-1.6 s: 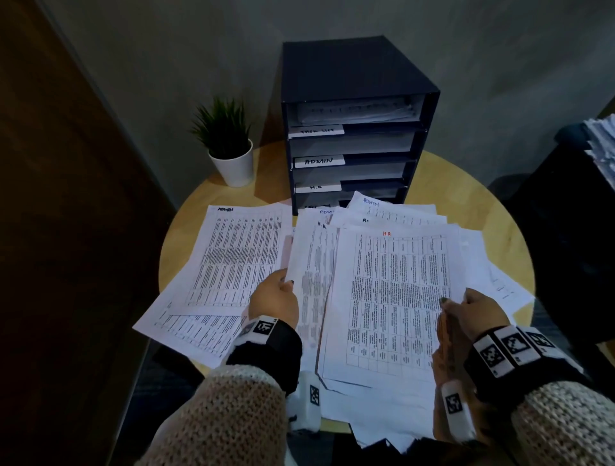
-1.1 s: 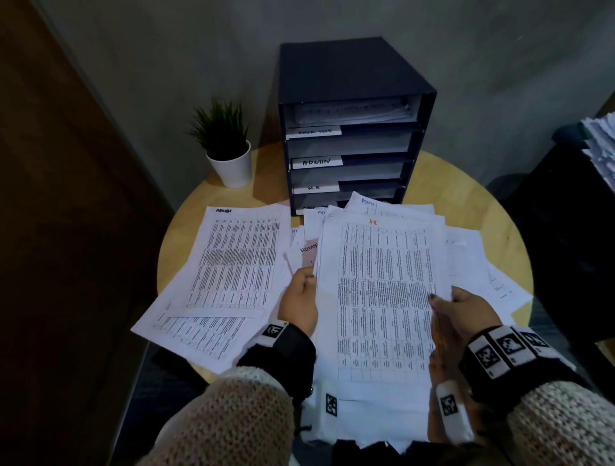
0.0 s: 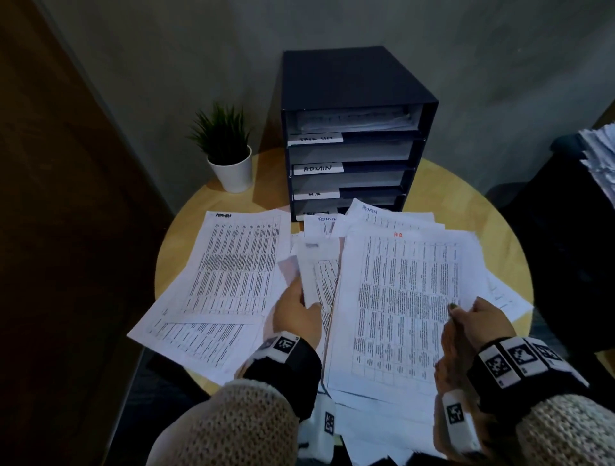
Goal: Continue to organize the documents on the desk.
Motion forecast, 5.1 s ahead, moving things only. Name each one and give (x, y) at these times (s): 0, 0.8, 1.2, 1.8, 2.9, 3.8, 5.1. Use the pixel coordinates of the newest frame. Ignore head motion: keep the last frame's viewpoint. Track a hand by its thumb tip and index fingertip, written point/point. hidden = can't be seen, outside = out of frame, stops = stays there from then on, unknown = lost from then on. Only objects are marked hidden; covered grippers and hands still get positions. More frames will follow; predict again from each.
stack of printed HR papers: (399, 317) (419, 307) (424, 312) stops
printed sheet with blue ADMIN heading: (322, 293) (252, 275) (239, 282) (239, 282) (239, 282) (239, 282) hidden
printed sheet with black ADMIN heading: hidden (331, 281) (331, 281) (339, 278) (313, 287) (243, 298) (282, 247)
printed sheet with small blue ADMIN heading: hidden hidden hidden hidden hidden (335, 289) (232, 285)
left hand: (315, 301)/(305, 272) (195, 243)/(192, 236) (281, 266)/(269, 250) (300, 281)/(304, 282) (284, 291)/(274, 285) (312, 292)/(313, 279) (170, 290)/(160, 281)
right hand: (454, 306)/(470, 320) (468, 305)/(472, 304) (474, 309)/(482, 316) (474, 311)/(478, 309) stops

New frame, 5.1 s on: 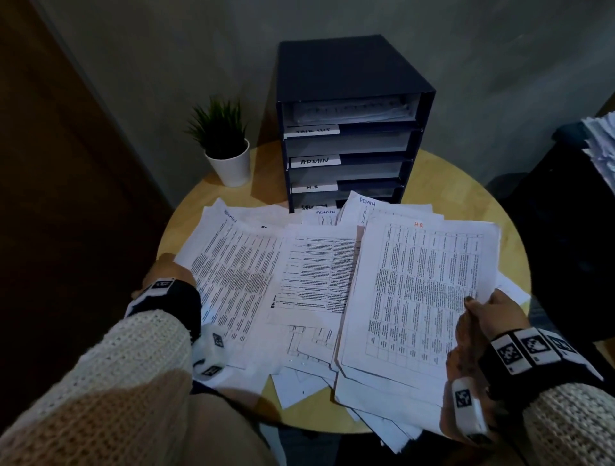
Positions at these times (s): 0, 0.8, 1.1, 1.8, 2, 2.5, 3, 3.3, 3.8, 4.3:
stack of printed HR papers: (421, 303) (422, 302) (422, 301) (421, 299) (422, 297) (377, 373) (390, 321) (378, 322) (379, 328) (380, 337)
printed sheet with small blue ADMIN heading: (231, 279) (209, 283) stops
printed sheet with black H.R. heading: (315, 275) (315, 275) (313, 278) (307, 223) (294, 192) (386, 232) (359, 305) (366, 312) (374, 318) (379, 333)
left hand: (170, 284)/(160, 275) (264, 292)/(266, 250) (269, 287)/(268, 261) (251, 203)/(256, 188) (227, 144)/(220, 115) (311, 133)/(307, 93) (314, 208)/(309, 206) (320, 220)/(324, 201) (331, 223)/(336, 215) (337, 239)/(343, 228)
right hand: (468, 299)/(474, 300) (467, 300)/(474, 302) (467, 299)/(472, 300) (468, 297)/(473, 296) (470, 296)/(475, 296) (446, 286)/(447, 279) (417, 294)/(411, 278) (444, 266)/(413, 279) (425, 297)/(448, 316) (432, 309)/(430, 297)

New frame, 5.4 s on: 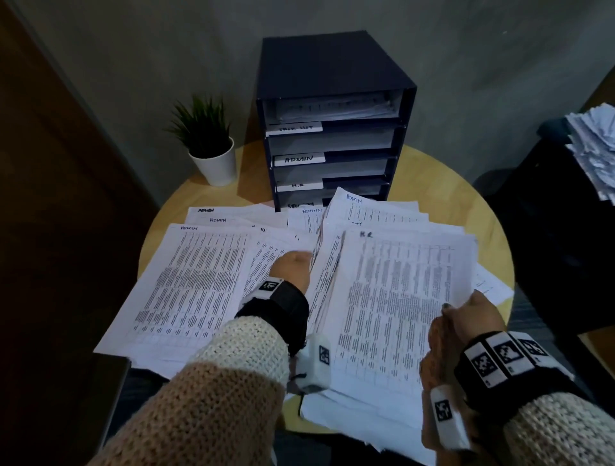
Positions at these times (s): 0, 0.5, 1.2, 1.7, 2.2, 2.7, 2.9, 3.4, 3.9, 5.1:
stack of printed HR papers: (396, 317) (396, 312) (398, 308) (397, 271) (395, 306) (407, 315) (408, 315) (402, 310) stops
printed sheet with black H.R. heading: (396, 312) (397, 308) (398, 303) (411, 220) hidden hidden hidden hidden hidden hidden
H.R. sheet with red scribble: (325, 274) (325, 269) (258, 166) (365, 311) (390, 302) (407, 312) (408, 310) (400, 306) (399, 305) hidden
H.R. sheet with dark scribble: hidden hidden hidden hidden hidden (341, 264) (338, 262) (318, 277) (277, 188) (400, 301)
left hand: (303, 253)/(316, 252) (300, 275)/(309, 279) (178, 173)/(186, 160) (287, 271)/(297, 266) (330, 278)/(329, 267) (336, 292)/(326, 278) (336, 294)/(332, 288) (291, 276)/(296, 284) (191, 186)/(199, 184) (301, 290)/(293, 277)
right hand: (447, 306)/(459, 302) (446, 303)/(454, 305) (444, 290)/(447, 287) (438, 289)/(433, 269) (441, 291)/(446, 283) (462, 306)/(480, 303) (461, 307)/(478, 305) (456, 302)/(472, 299) (450, 299)/(463, 291) (449, 303)/(460, 294)

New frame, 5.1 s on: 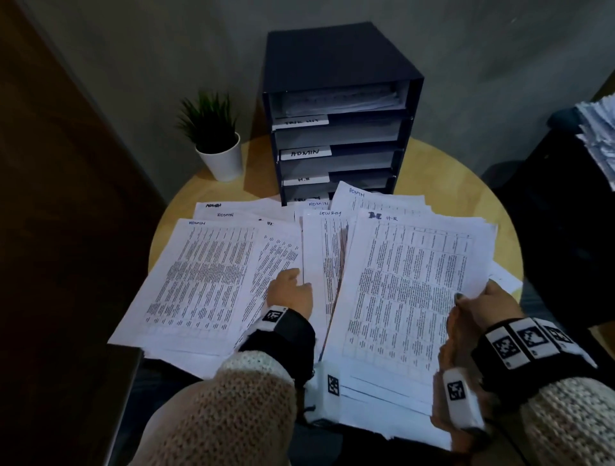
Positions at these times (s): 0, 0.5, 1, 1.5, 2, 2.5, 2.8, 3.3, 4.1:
stack of printed HR papers: (407, 303) (408, 300) (410, 298) (408, 299) (409, 300) (409, 299) (402, 302) (389, 302) (411, 287)
H.R. sheet with dark scribble: (407, 293) (408, 293) (410, 292) (408, 291) (409, 292) (409, 292) (402, 295) (389, 294) (411, 282)
printed sheet with blue SECURITY heading: (323, 264) (306, 247) (241, 274) (226, 235) (226, 235) (226, 235) (226, 235) (226, 235) hidden
ADMIN sheet with red mark at bottom: (370, 202) (370, 202) (370, 202) (339, 241) (294, 274) (302, 275) (302, 275) (304, 282) (266, 164)
left hand: (308, 282)/(301, 270) (255, 261)/(261, 253) (184, 267)/(172, 257) (337, 282)/(317, 281) (226, 269)/(232, 258) (240, 276)/(235, 257) (289, 228)/(289, 209) (312, 210)/(317, 210) (192, 101)/(183, 45)
right hand: (457, 295)/(468, 285) (457, 297)/(472, 289) (460, 297)/(478, 290) (460, 296)/(480, 289) (459, 295)/(476, 289) (458, 296)/(470, 287) (452, 292)/(462, 280) (440, 284)/(444, 273) (456, 287)/(473, 287)

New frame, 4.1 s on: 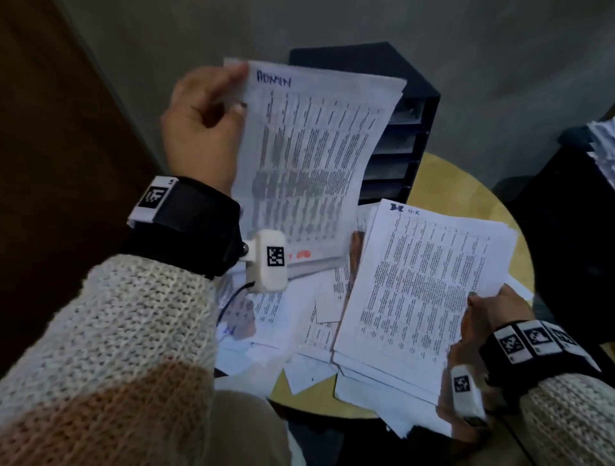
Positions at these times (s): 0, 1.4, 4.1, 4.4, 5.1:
stack of printed HR papers: (423, 293) (426, 296) (425, 297) (422, 295) (335, 292)
H.R. sheet with dark scribble: (423, 288) (426, 292) (424, 292) (422, 291) (335, 282)
ADMIN sheet with red mark at bottom: (307, 168) (260, 262) (218, 230) (218, 230) hidden
printed sheet with ADMIN heading: hidden (341, 256) hidden (216, 269) (216, 269)
left hand: (238, 112)/(236, 65) (325, 289)/(323, 264) unknown
right hand: (468, 294)/(484, 295) (470, 294)/(482, 286) (473, 296)/(484, 294) (470, 294)/(481, 290) (400, 279)/(399, 272)

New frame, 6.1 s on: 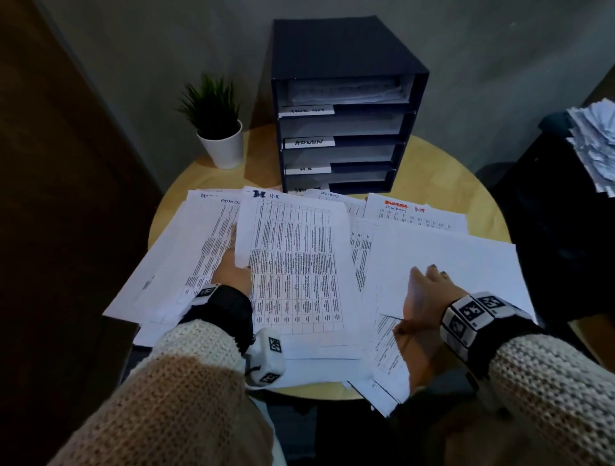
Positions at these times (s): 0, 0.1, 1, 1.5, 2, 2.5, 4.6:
stack of printed HR papers: (296, 274) (296, 273) (292, 277) (268, 273) (265, 273) (265, 260) (231, 245)
H.R. sheet with dark scribble: (296, 266) (296, 265) (290, 264) (268, 263) (265, 263) (265, 252) (231, 235)
printed sheet with TASK LIST heading: (450, 269) (460, 268) (407, 210) (380, 254) (381, 270) (375, 277) hidden
SECURITY sheet with red scribbles: (415, 213) (415, 213) (401, 270) (336, 288) (301, 277) hidden (417, 246)
left hand: (242, 267)/(239, 253) (244, 267)/(240, 252) (237, 267)/(233, 254) (224, 268)/(217, 252) (224, 272)/(220, 253) (221, 248)/(210, 236) (182, 242)/(172, 229)
right hand: (395, 323)/(415, 284) (410, 305)/(425, 281) (425, 217)/(439, 201) (375, 235)/(393, 248) (446, 236)/(450, 256) (442, 285)/(439, 284) (475, 236)/(475, 233)

